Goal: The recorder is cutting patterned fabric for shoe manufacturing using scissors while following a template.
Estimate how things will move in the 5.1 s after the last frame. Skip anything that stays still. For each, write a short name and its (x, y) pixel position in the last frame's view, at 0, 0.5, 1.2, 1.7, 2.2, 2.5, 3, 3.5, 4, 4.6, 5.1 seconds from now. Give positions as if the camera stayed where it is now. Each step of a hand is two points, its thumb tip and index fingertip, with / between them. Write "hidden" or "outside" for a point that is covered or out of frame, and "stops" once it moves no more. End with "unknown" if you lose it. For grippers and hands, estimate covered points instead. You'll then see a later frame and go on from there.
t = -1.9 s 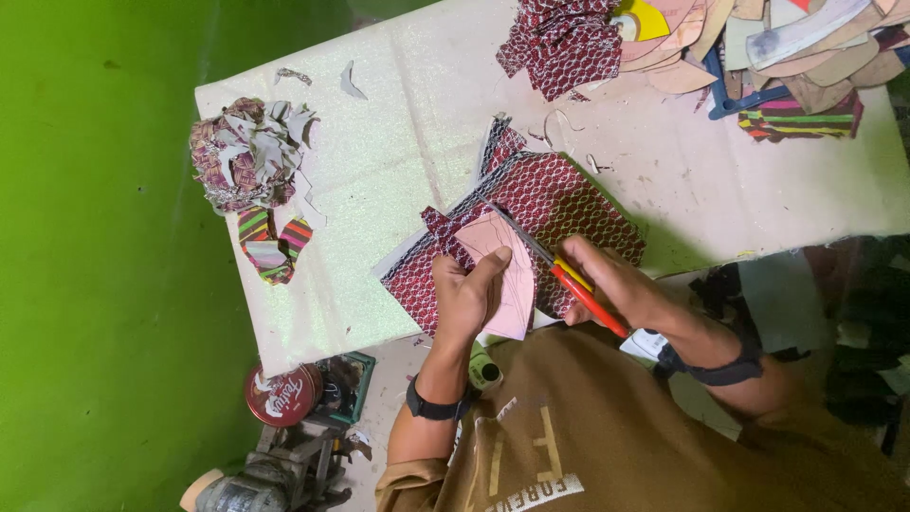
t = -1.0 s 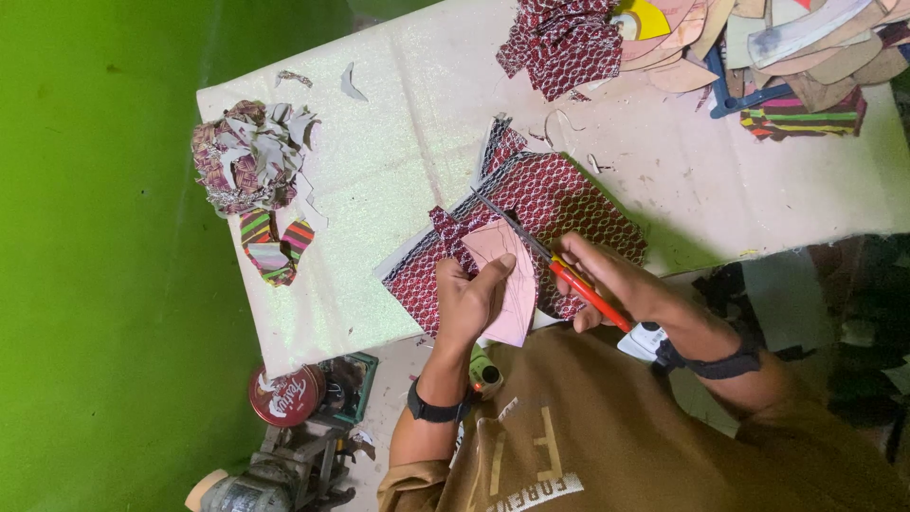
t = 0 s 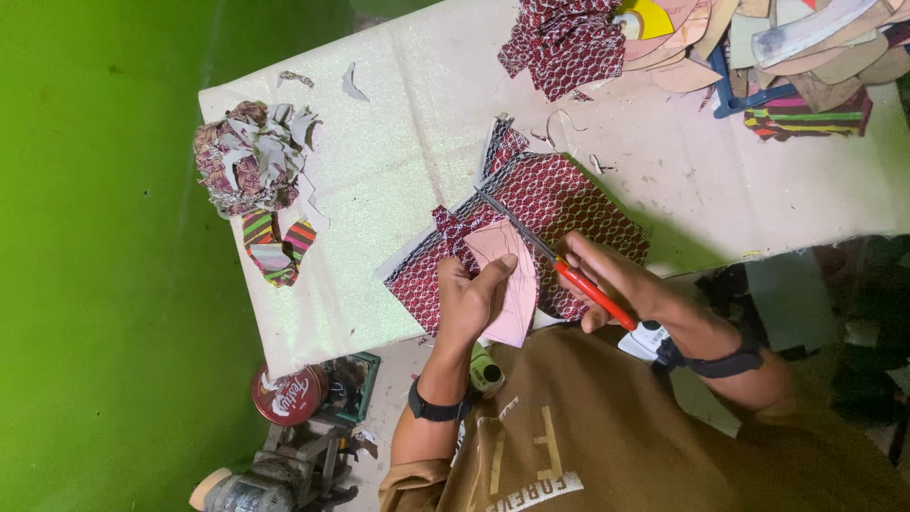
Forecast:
red and yellow handled scissors: (557, 263) (557, 243) (577, 209) (597, 168) (581, 143) (545, 148) (520, 169) (551, 242) (536, 243) (553, 239) (555, 229)
pink paper template: (506, 279) (516, 284) (535, 282) (531, 236) (477, 189) (439, 188) (424, 201) (399, 195) (418, 192) (446, 197) (450, 194)
large maroon patterned fabric sheet: (542, 222) (522, 220) (516, 219) (529, 225) stops
small maroon patterned fabric piece: hidden hidden hidden (543, 169) (498, 144) (466, 143) (455, 158) (429, 151) (450, 143) (479, 144) (479, 141)
left hand: (510, 260)/(515, 259) (523, 266)/(523, 277) (551, 268)/(534, 278) (513, 250)/(515, 246) (501, 241)/(483, 178) (479, 193)/(479, 174) (468, 196)/(461, 183) (439, 191)/(425, 171) (463, 183)/(449, 173) (490, 184)/(483, 183) (493, 179)/(479, 178)
right hand: (588, 334)/(567, 269) (556, 301)/(569, 259) (556, 244)/(573, 202) (560, 200)/(590, 166) (528, 164)/(563, 149) (496, 167)/(532, 150) (483, 188)/(515, 168) (545, 272)/(538, 244) (529, 279)/(523, 249) (544, 277)/(552, 245) (553, 263)/(548, 233)

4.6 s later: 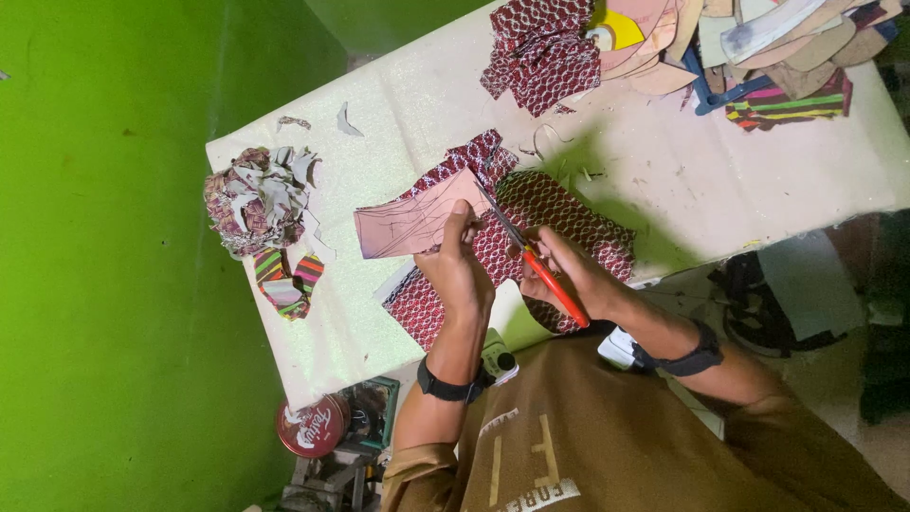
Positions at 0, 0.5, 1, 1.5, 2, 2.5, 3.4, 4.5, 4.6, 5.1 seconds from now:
right hand: (521, 287)/(526, 256) (530, 273)/(522, 245) (525, 273)/(525, 253) (527, 275)/(529, 257) (537, 281)/(534, 263) (531, 269)/(538, 269) (519, 299)/(534, 264) stops

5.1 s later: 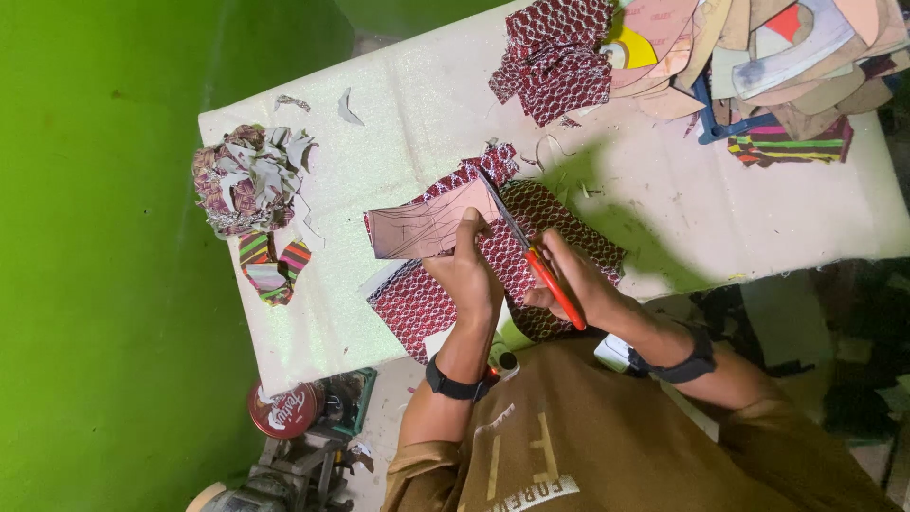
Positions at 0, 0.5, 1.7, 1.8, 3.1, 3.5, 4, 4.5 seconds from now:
red and yellow handled scissors: (530, 252) (532, 249) (531, 245) (529, 244) (525, 214) (498, 215) (506, 243) (513, 282)
pink paper template: (429, 225) (436, 228) (450, 228) (449, 227) (453, 231) (433, 226) (398, 205) (404, 199)
small maroon patterned fabric piece: (452, 179) (457, 186) (467, 194) (466, 193) (422, 190) (404, 203) (443, 210) (446, 201)
left hand: (469, 214)/(462, 214) (477, 218)/(469, 216) (486, 224)/(481, 222) (486, 226)/(479, 222) (480, 261)/(480, 263) (459, 256)/(452, 238) (431, 240)/(419, 217) (434, 231)/(419, 212)
right hand: (520, 301)/(537, 261) (525, 303)/(543, 263) (533, 307)/(531, 255) (534, 306)/(530, 254) (495, 249)/(506, 218) (470, 246)/(485, 224) (492, 277)/(499, 252) (514, 298)/(500, 285)

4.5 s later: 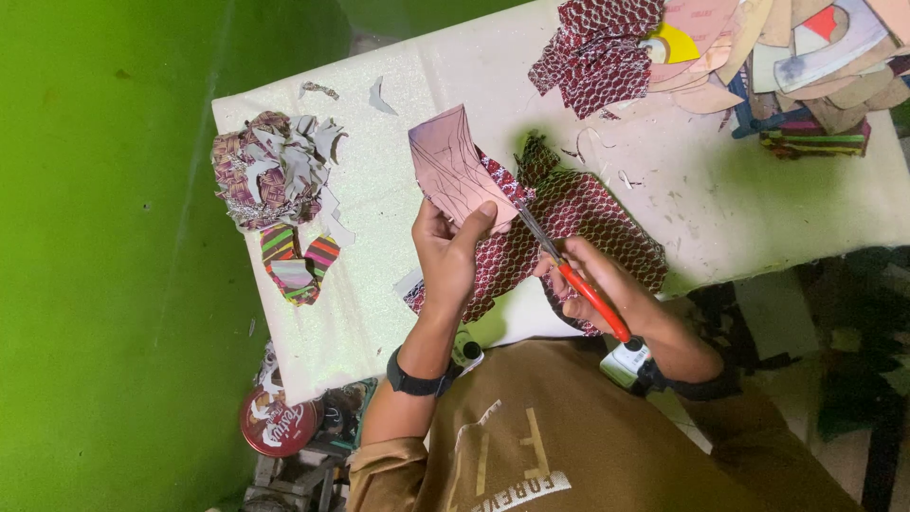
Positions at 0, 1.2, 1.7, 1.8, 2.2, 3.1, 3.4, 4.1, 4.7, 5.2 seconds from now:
red and yellow handled scissors: (562, 263) (549, 260) (552, 262) (552, 262) (552, 262) (545, 260) (546, 258) (546, 254) (544, 252) (586, 273)
pink paper template: (456, 172) (454, 177) (454, 178) (453, 178) (461, 183) (467, 190) (470, 193) (474, 193) (478, 197) (453, 193)
small maroon patterned fabric piece: (500, 176) (491, 179) (489, 177) (490, 177) (498, 184) (500, 190) (502, 192) (474, 186) (478, 188) (482, 184)
left hand: (486, 207)/(470, 187) (483, 212)/(468, 198) (484, 212)/(469, 198) (482, 213)/(470, 199) (490, 218)/(476, 202) (494, 222)/(483, 205) (496, 227)/(485, 211) (504, 229)/(491, 211) (506, 232)/(493, 208) (486, 223)/(473, 201)
right hand: (566, 278)/(544, 268) (550, 291)/(549, 275) (546, 303)/(559, 274) (549, 293)/(563, 276) (549, 312)/(562, 276) (546, 300)/(555, 275) (543, 313)/(553, 274) (554, 310)/(549, 267) (555, 306)/(547, 265) (573, 307)/(573, 276)

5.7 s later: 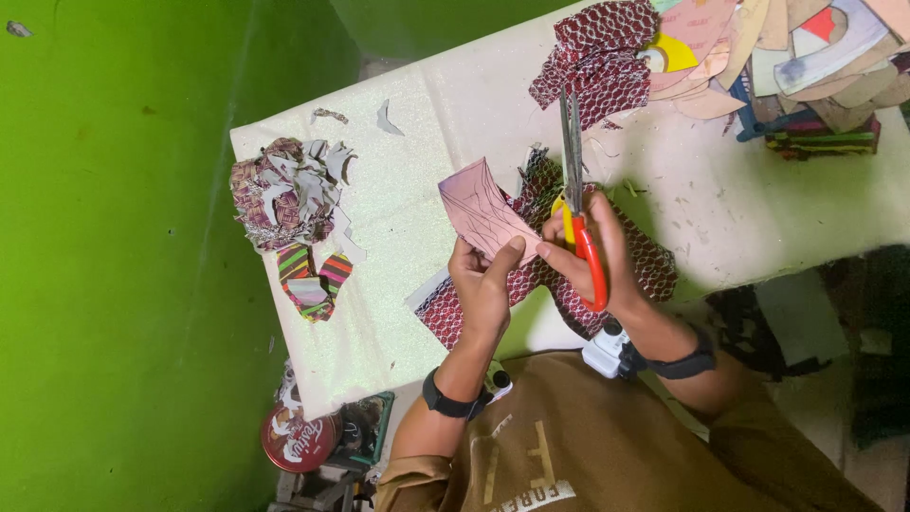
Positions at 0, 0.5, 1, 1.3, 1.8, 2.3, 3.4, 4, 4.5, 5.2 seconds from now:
red and yellow handled scissors: (577, 210) (563, 214) (558, 234) (555, 239) (571, 274) (599, 314) (605, 316) (591, 303) (582, 302) (573, 303)
pink paper template: (483, 215) (500, 224) (500, 247) (501, 253) (481, 250) (474, 250) (508, 257) (525, 258) (521, 256) (515, 257)
small maroon patterned fabric piece: (505, 203) (489, 179) (481, 202) (482, 209) (456, 203) (441, 200) (482, 208) (496, 207) (492, 207) (486, 208)
left hand: (515, 242)/(500, 225) (518, 241)/(511, 229) (501, 236)/(495, 218) (497, 242)/(493, 223) (473, 236)/(469, 214) (463, 234)/(454, 207) (499, 243)/(496, 226) (514, 240)/(511, 222) (511, 238)/(505, 218) (505, 239)/(500, 223)
right hand: (540, 248)/(562, 218) (540, 251)/(563, 227) (540, 272)/(559, 247) (540, 280)/(558, 255) (561, 293)/(561, 271) (612, 289)/(587, 321) (614, 301)/(591, 329) (604, 281)/(577, 321) (571, 347)/(574, 313) (561, 345)/(582, 317)

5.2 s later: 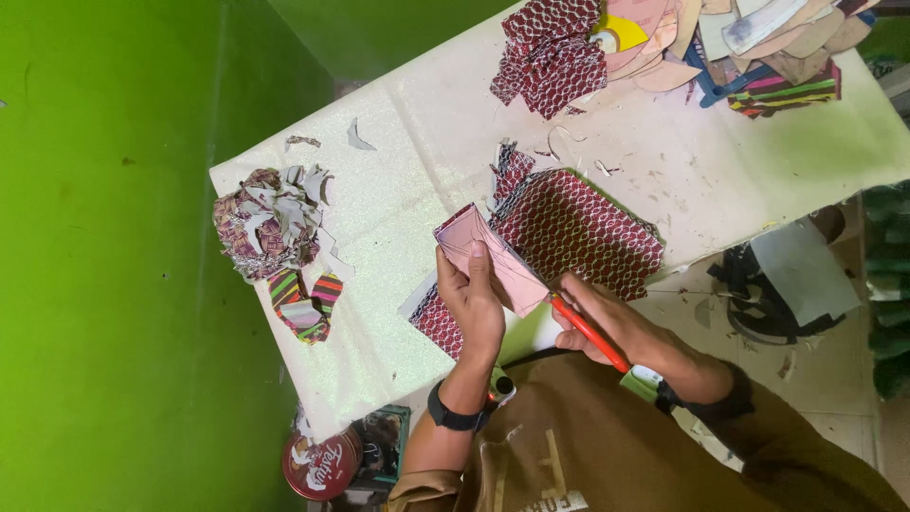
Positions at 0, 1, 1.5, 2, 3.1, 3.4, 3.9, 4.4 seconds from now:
red and yellow handled scissors: (556, 299) (548, 300) (549, 301) (550, 302) (550, 302) (551, 300) (567, 262) (594, 247)
pink paper template: (491, 262) (488, 264) (489, 266) (490, 266) (495, 271) (499, 270) (496, 267) (509, 276)
small maroon patterned fabric piece: (455, 218) (451, 220) (453, 222) (454, 221) (459, 225) (463, 222) (466, 219) (499, 220)
left hand: (477, 245)/(470, 230) (473, 247)/(467, 229) (475, 249)/(469, 232) (479, 248)/(474, 233) (482, 252)/(477, 235) (486, 252)/(480, 232) (484, 251)/(481, 230) (505, 256)/(507, 236)
right hand: (550, 342)/(567, 310) (553, 332)/(551, 312) (547, 335)/(552, 308) (543, 334)/(546, 300) (544, 349)/(545, 285) (542, 340)/(543, 282) (558, 294)/(567, 269) (592, 269)/(586, 253)

